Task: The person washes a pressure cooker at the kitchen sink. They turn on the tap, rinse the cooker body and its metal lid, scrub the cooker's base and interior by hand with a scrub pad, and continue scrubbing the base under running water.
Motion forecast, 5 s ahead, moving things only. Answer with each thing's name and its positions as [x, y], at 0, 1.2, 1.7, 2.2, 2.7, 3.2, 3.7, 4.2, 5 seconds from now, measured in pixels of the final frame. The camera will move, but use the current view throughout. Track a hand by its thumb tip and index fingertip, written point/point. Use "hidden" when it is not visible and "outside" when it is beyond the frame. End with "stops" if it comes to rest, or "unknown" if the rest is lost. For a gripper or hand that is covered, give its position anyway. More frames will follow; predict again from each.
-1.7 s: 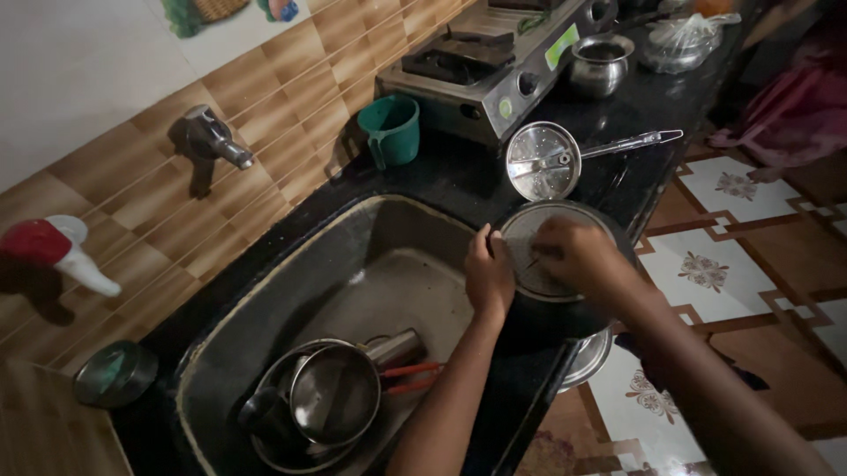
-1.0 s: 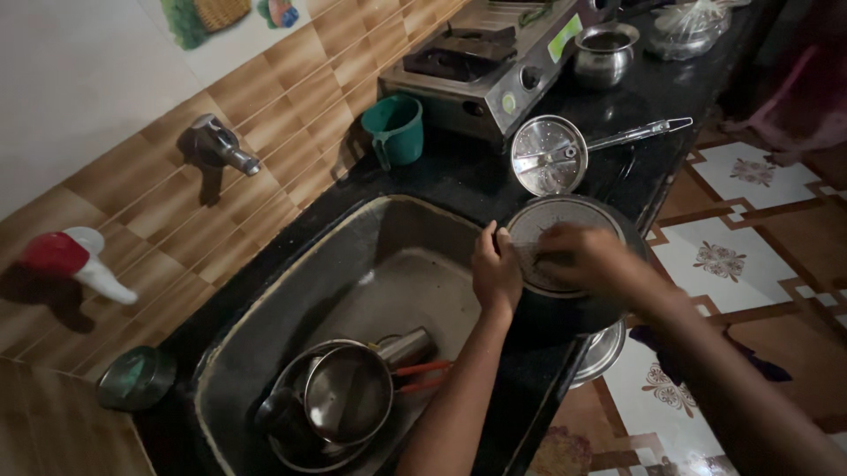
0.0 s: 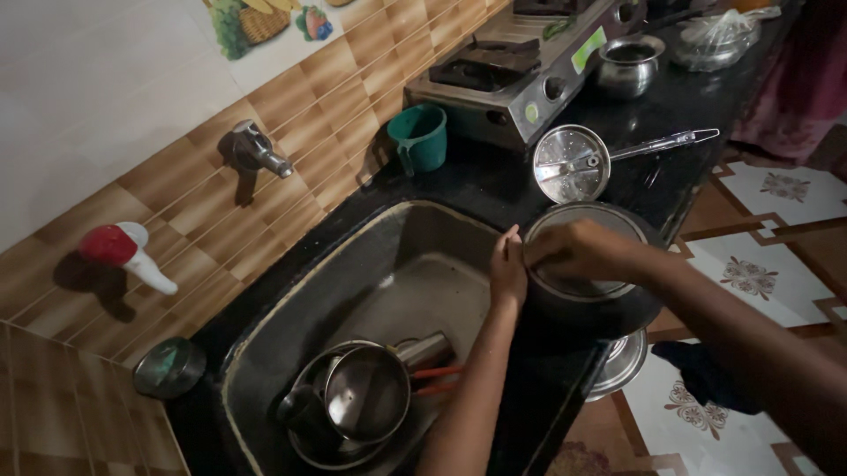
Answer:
dark green scrub pad: [545, 260] hidden hidden hidden [621, 226] [608, 233] [595, 218] [591, 234] [562, 236]
left hand: [514, 233]/[517, 224] [537, 236]/[519, 224] [539, 236]/[519, 224] [540, 234]/[519, 223] [539, 234]/[519, 224] [540, 236]/[520, 225] [540, 238]/[521, 229] [537, 235]/[521, 228] [519, 237]/[520, 229]
right hand: [544, 272]/[523, 261] [577, 297]/[566, 295] [601, 301]/[591, 299] [598, 289]/[581, 283] [603, 236]/[600, 226] [593, 239]/[591, 226] [581, 219]/[582, 206] [583, 249]/[574, 235] [554, 245]/[544, 231]

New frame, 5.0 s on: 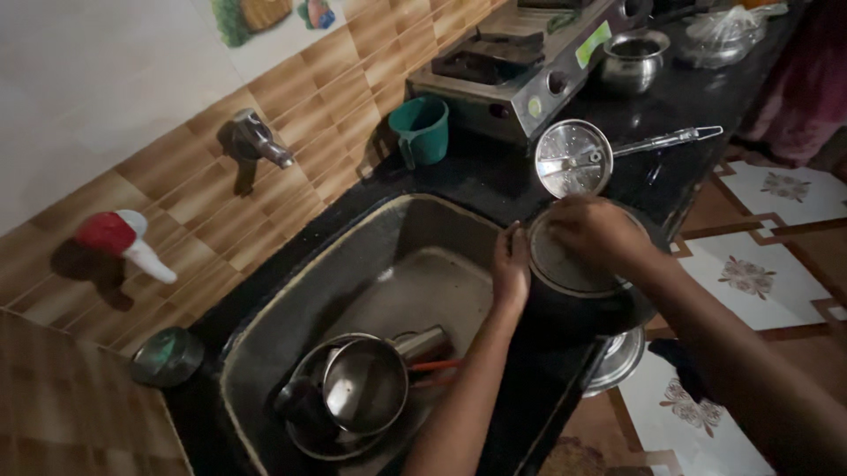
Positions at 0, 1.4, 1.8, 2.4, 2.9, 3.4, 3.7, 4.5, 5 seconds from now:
dark green scrub pad: [562, 227] [602, 232] [566, 250] [630, 233] [549, 258] [555, 247] [562, 264] [554, 248] [586, 243]
left hand: [520, 229]/[520, 221] [524, 229]/[521, 219] [521, 225]/[518, 215] [539, 227]/[520, 214] [512, 225]/[515, 215] [523, 226]/[516, 214] [523, 227]/[517, 215] [525, 225]/[519, 214] [546, 259]/[509, 230]
right hand: [554, 237]/[544, 222] [591, 244]/[587, 229] [562, 266]/[550, 241] [621, 234]/[628, 211] [545, 269]/[529, 247] [553, 256]/[538, 234] [555, 272]/[541, 252] [550, 257]/[534, 235] [576, 254]/[568, 233]

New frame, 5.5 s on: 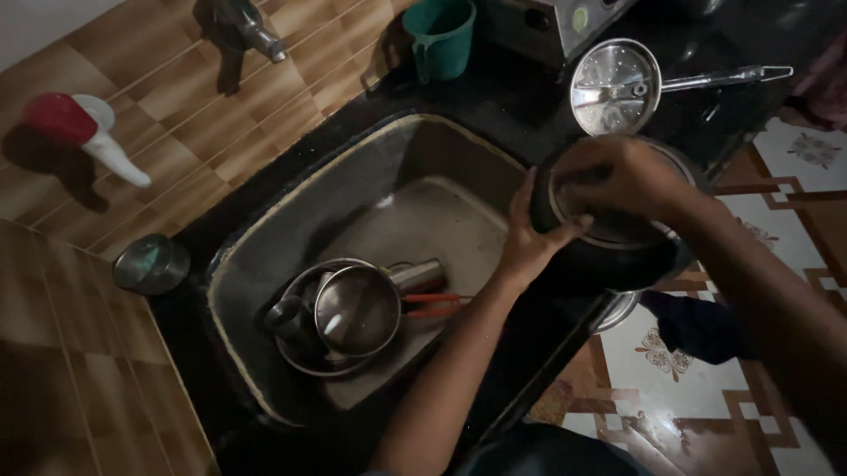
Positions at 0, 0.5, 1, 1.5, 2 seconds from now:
dark green scrub pad: [582, 178] [572, 169] [575, 175] [632, 224] [666, 216]
left hand: [587, 223]/[530, 169] [589, 225]/[534, 170] [568, 211]/[533, 173] [563, 163]/[546, 157] [569, 165]/[546, 162]
right hand: [571, 193]/[557, 169] [559, 188]/[551, 175] [563, 196]/[551, 180] [621, 248]/[596, 230] [646, 243]/[612, 227]

